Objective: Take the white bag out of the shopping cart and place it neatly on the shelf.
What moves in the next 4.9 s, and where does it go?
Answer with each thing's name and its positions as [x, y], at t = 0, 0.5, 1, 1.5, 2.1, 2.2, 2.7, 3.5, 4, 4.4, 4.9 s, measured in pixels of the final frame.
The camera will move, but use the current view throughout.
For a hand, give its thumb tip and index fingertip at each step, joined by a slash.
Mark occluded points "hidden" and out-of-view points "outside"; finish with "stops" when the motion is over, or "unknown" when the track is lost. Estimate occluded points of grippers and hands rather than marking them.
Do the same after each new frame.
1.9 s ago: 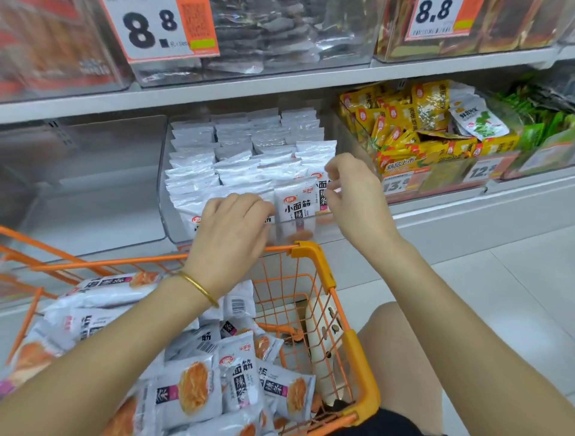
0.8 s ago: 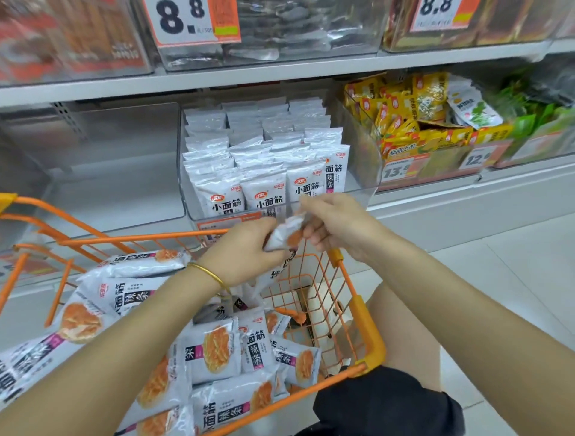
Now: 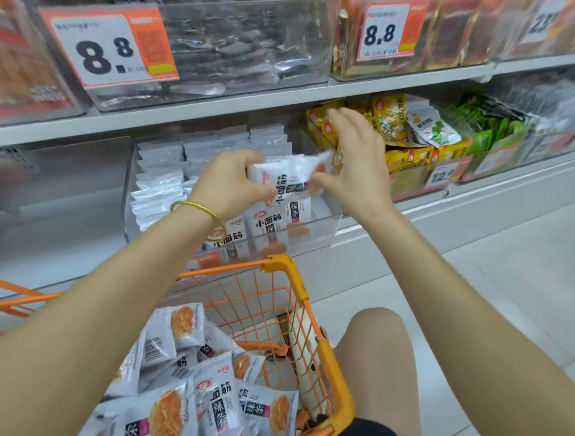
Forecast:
white snack bag: [289, 177] [308, 177] [300, 208] [289, 217] stops
white snack bag: [216, 396] [216, 396] [216, 396] [216, 396] [232, 389] [240, 366] [300, 169] [306, 216] [304, 217] [315, 210] [315, 210]
left hand: [276, 186]/[267, 177] [281, 190]/[270, 166] [262, 201]/[266, 182] [221, 269]/[224, 267] [214, 309]/[217, 301] [227, 312]/[227, 290] [291, 159]/[276, 133] [252, 202]/[261, 190] [244, 201]/[259, 191] [192, 249]/[198, 239] [13, 289]/[37, 279]
right hand: [312, 175]/[328, 118] [321, 163]/[321, 164] [297, 200]/[310, 186] [276, 229]/[262, 218] [240, 345]/[241, 345] [244, 322]/[246, 321] [302, 155]/[306, 134] [309, 198]/[317, 195] [305, 205]/[313, 205] [251, 238]/[240, 224] [49, 368]/[93, 326]

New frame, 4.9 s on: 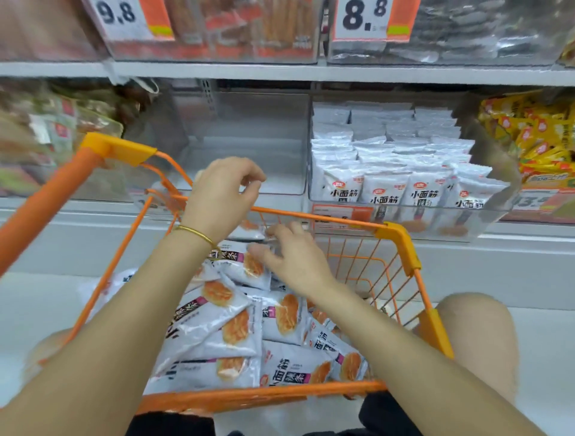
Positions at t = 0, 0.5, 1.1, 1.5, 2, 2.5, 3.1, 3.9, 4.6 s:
white snack bag: [247, 231] [214, 237] [167, 245] [161, 201] [190, 142] [207, 158] [197, 138] [164, 128] [144, 116]
orange shopping cart: [256, 301] [256, 301] [256, 301] [256, 301] [256, 301] [256, 301] [193, 301] [189, 280] [187, 285]
left hand: [256, 180]/[262, 179] [204, 223]/[196, 223] [166, 210]/[170, 212] [151, 161]/[161, 163] [193, 157]/[189, 144] [189, 183]/[197, 166] [205, 191]/[212, 193] [177, 184]/[180, 196] [179, 183]/[181, 196]
right hand: [249, 245]/[268, 231] [196, 257]/[201, 229] [199, 247]/[189, 235] [178, 217]/[183, 195] [234, 157]/[227, 153] [222, 165]/[222, 157] [224, 144]/[232, 138] [195, 141]/[202, 132] [210, 143]/[222, 134]

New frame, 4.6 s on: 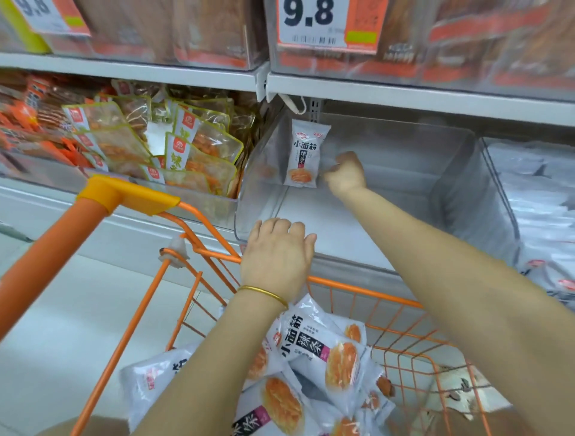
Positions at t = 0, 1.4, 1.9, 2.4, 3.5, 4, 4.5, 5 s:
white snack bag: [319, 351] [354, 194] [302, 183] [298, 166] [298, 172] [297, 173] [296, 182] [299, 224]
orange shopping cart: [310, 378] [301, 371] [302, 372] [304, 370] [303, 375] [301, 379] [293, 369] [293, 369]
left hand: [313, 235]/[297, 241] [309, 243]/[305, 251] [309, 243]/[307, 251] [309, 243]/[306, 256] [314, 244]/[309, 244] [311, 239]/[306, 244] [264, 178]/[261, 170] [251, 183]/[265, 188]
right hand: [326, 171]/[338, 160] [348, 190]/[350, 199] [291, 194]/[309, 186] [289, 181]/[310, 171] [330, 207]/[337, 196] [289, 177]/[307, 173] [304, 193]/[307, 181] [299, 233]/[300, 228]

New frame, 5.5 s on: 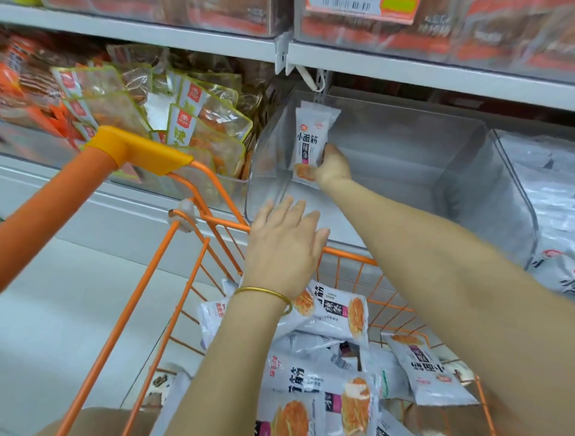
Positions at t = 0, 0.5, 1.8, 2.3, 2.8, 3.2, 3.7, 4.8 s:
white snack bag: [309, 146] [309, 144] [314, 114] stops
white snack bag: [295, 307] [295, 307] [348, 282] [352, 233] [350, 220] [318, 157] [304, 151] [306, 149]
left hand: [319, 228]/[307, 226] [320, 229]/[310, 232] [381, 240]/[372, 239] [336, 214]/[328, 216] [325, 191]/[290, 148] [329, 228]/[312, 203] [326, 228]/[311, 226] [326, 227]/[312, 225]
right hand: [295, 167]/[313, 156] [294, 168]/[321, 155] [358, 260]/[367, 243] [376, 199]/[372, 198] [359, 212]/[359, 203] [314, 180]/[311, 170] [292, 173]/[313, 160] [303, 163]/[323, 165]

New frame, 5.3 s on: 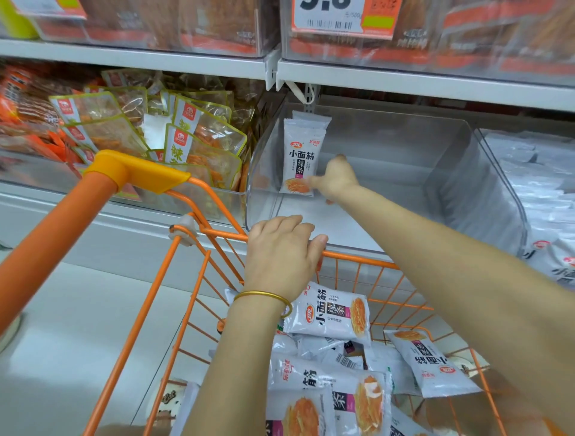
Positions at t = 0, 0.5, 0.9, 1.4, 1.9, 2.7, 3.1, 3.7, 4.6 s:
white snack bag: [301, 159] [316, 155] stops
white snack bag: [328, 312] [328, 312] [336, 323] [349, 179] [298, 179] [300, 169] [305, 175] stops
white snack bag: [308, 309] [308, 309] [308, 309] [308, 309] [308, 309] [308, 309] [308, 309] [330, 321] [339, 177]
left hand: [326, 235]/[313, 224] [316, 229]/[313, 219] [314, 226]/[312, 218] [308, 224]/[302, 242] [309, 224]/[304, 235] [311, 224]/[305, 235] [317, 232]/[314, 237] [312, 217]/[314, 212] [304, 223]/[293, 209]
right hand: [299, 177]/[321, 173] [322, 322]/[322, 287] [332, 333]/[339, 302] [340, 180]/[342, 178] [296, 192]/[304, 179] [314, 172]/[333, 160] [302, 321]/[305, 295] [325, 334]/[335, 298] [332, 196]/[332, 184]

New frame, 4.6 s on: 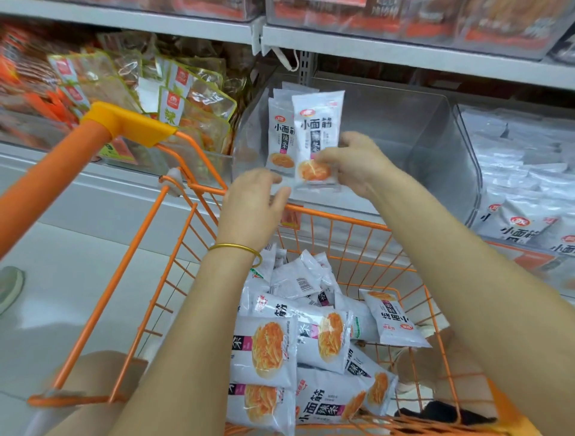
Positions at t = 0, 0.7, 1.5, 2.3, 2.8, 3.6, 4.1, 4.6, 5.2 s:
white snack bag: [316, 139] [279, 141] [299, 142] [299, 142] [299, 142] hidden hidden hidden hidden
white snack bag: [394, 317] [394, 317] [406, 336] [393, 224] [314, 169] [279, 149] stops
white snack bag: [301, 328] [301, 328] [301, 328] [301, 328] [301, 328] [301, 328] [301, 328] [320, 294] [304, 143]
left hand: [285, 183]/[277, 172] [293, 192]/[285, 183] [322, 200]/[323, 185] [409, 253]/[398, 212] [303, 161]/[303, 160] [295, 195]/[279, 182] [292, 192]/[282, 182] [314, 179]/[316, 172] [282, 193]/[273, 185]
right hand: [313, 161]/[315, 151] [284, 152]/[306, 142] [373, 339]/[373, 307] [411, 191]/[400, 198] [317, 198]/[324, 200] [277, 174]/[289, 170] [309, 183]/[316, 175] [330, 292]/[335, 285] [294, 172]/[301, 153]

